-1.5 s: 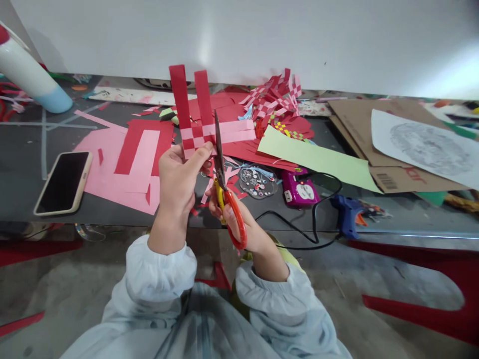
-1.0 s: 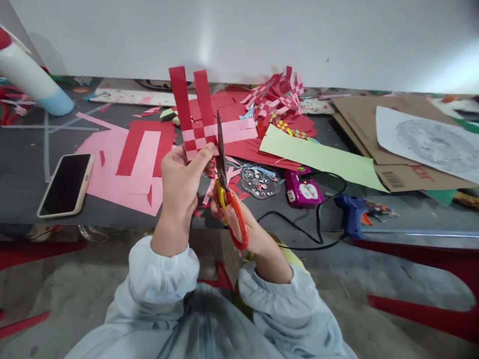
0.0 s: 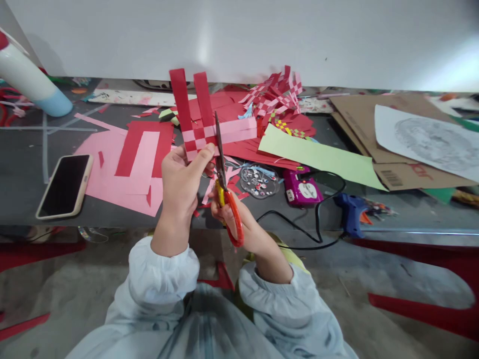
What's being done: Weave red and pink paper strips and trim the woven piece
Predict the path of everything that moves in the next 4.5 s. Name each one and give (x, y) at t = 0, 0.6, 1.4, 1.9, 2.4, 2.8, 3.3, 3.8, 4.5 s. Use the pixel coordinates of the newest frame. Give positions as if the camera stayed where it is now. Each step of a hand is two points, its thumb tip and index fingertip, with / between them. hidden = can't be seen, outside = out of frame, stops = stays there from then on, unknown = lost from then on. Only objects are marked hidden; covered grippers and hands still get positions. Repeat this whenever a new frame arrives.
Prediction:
red and pink woven paper piece: (200, 139) (199, 137) (177, 131) (198, 143) (226, 177) (232, 194) (218, 193) (192, 167) (190, 163)
scissors with red and yellow handles: (223, 182) (223, 182) (222, 180) (270, 160) (290, 157) (287, 157) (276, 158) (253, 171) (218, 192)
left hand: (216, 144)/(211, 152) (214, 144)/(210, 152) (195, 132)/(190, 143) (218, 151)/(205, 154) (240, 194)/(234, 188) (242, 205)/(234, 205) (225, 175)/(218, 181) (187, 146)/(183, 144) (187, 131)/(176, 133)
right hand: (222, 206)/(206, 199) (222, 207)/(206, 200) (224, 208)/(208, 195) (253, 179)/(244, 174) (284, 175)/(258, 174) (248, 183)/(255, 179) (248, 181)/(250, 173) (260, 193)/(237, 194) (227, 219)/(214, 214)

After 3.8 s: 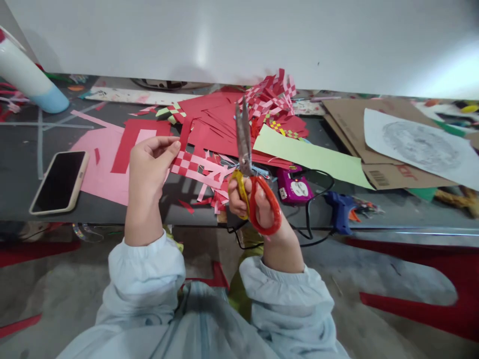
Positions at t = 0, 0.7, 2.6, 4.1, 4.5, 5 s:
red and pink woven paper piece: (187, 164) (185, 159) (197, 161) (196, 162) stops
scissors with red and yellow handles: (245, 168) (212, 188) (214, 183) (211, 184) (209, 185) (229, 173)
left hand: (182, 143)/(178, 141) (182, 128)/(171, 130) (193, 144)/(190, 141) (192, 144)/(187, 144) (194, 144)/(188, 144) (189, 137)/(179, 140)
right hand: (252, 188)/(231, 191) (219, 213)/(208, 210) (215, 199)/(203, 202) (211, 200)/(205, 207) (208, 203)/(203, 212) (246, 180)/(215, 196)

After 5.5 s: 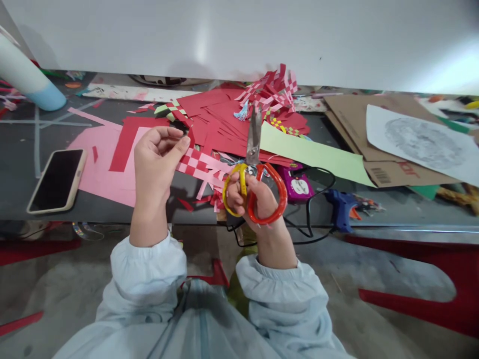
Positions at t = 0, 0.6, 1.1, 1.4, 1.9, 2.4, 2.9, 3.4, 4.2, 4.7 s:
red and pink woven paper piece: (192, 163) (205, 195) (217, 171) (221, 166) (204, 153) (178, 139) (176, 139) (191, 143) (198, 150) (199, 150)
scissors with red and yellow handles: (252, 160) (265, 156) (286, 158) (294, 161) (290, 157) (237, 163) (231, 168) (226, 173) stops
left hand: (191, 137)/(180, 139) (218, 179)/(213, 174) (215, 143)/(216, 168) (240, 178)/(228, 181) (227, 163)/(216, 164) (201, 137)/(193, 145) (199, 131)/(192, 141) (215, 138)/(207, 151) (222, 146)/(214, 154) (223, 146)/(213, 153)
right hand: (247, 175)/(235, 181) (235, 182)/(240, 174) (248, 171)/(259, 170) (254, 168)/(263, 168) (255, 166)/(257, 172) (236, 177)/(220, 182) unknown

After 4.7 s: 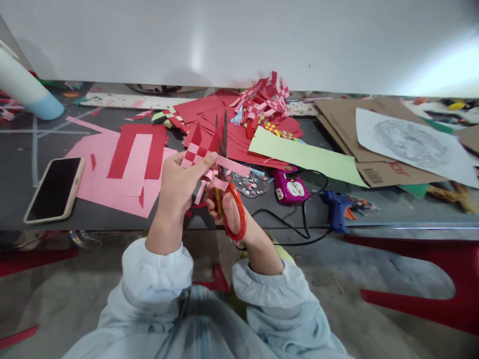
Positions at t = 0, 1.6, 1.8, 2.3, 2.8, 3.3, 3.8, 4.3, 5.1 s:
red and pink woven paper piece: (197, 157) (194, 157) (194, 157) (193, 157) (193, 156) (181, 153) (188, 152) (210, 180) (212, 192)
scissors with red and yellow handles: (222, 177) (221, 177) (221, 177) (220, 176) (223, 174) (228, 172) (243, 164) (265, 162) (256, 163)
left hand: (219, 153)/(211, 159) (220, 152)/(210, 160) (221, 152)/(211, 160) (219, 152)/(208, 159) (220, 154)/(209, 161) (203, 146)/(195, 156) (201, 156)/(194, 166) (223, 179)/(229, 170) (224, 179)/(214, 185)
right hand: (221, 194)/(202, 195) (219, 192)/(211, 202) (218, 193)/(211, 204) (216, 193)/(212, 207) unknown

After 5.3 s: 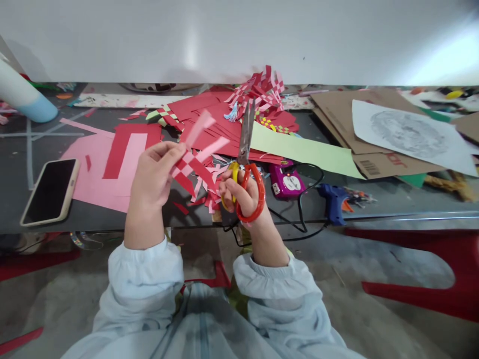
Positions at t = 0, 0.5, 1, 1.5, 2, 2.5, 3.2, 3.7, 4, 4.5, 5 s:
red and pink woven paper piece: (188, 165) (178, 163) (169, 162) (181, 168) (184, 168) (193, 167) stops
scissors with red and yellow handles: (243, 161) (211, 183) (206, 187) (205, 186) (206, 186) (209, 181) stops
right hand: (224, 180)/(223, 179) (203, 212)/(201, 197) (198, 222)/(198, 203) (201, 217)/(201, 205) (200, 207)/(198, 203) (211, 201)/(196, 202) stops

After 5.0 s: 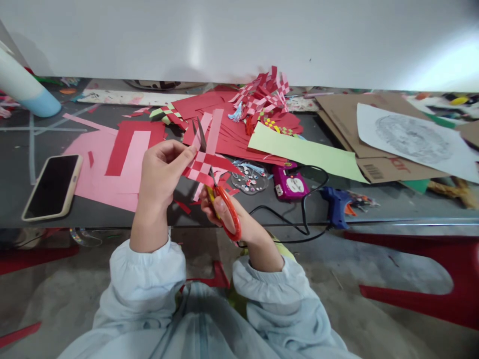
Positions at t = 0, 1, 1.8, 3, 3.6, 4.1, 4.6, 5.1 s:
red and pink woven paper piece: (199, 166) (199, 165) (200, 166) (200, 166) (195, 160) (194, 167) (206, 184) (206, 178)
scissors with red and yellow handles: (213, 179) (211, 179) (210, 180) (209, 180) (212, 174) (238, 162) (245, 162) (245, 163)
left hand: (194, 149)/(191, 158) (194, 149)/(190, 158) (195, 151)/(191, 158) (195, 152)/(193, 158) (193, 143)/(189, 151) (194, 150)/(191, 152) (214, 170)/(210, 169) (216, 159)/(208, 159)
right hand: (215, 198)/(200, 199) (214, 198)/(200, 200) (213, 199)/(200, 204) (209, 199)/(205, 210) (213, 190)/(207, 202) (235, 176)/(221, 183) (227, 176)/(231, 191) (227, 178)/(232, 194)

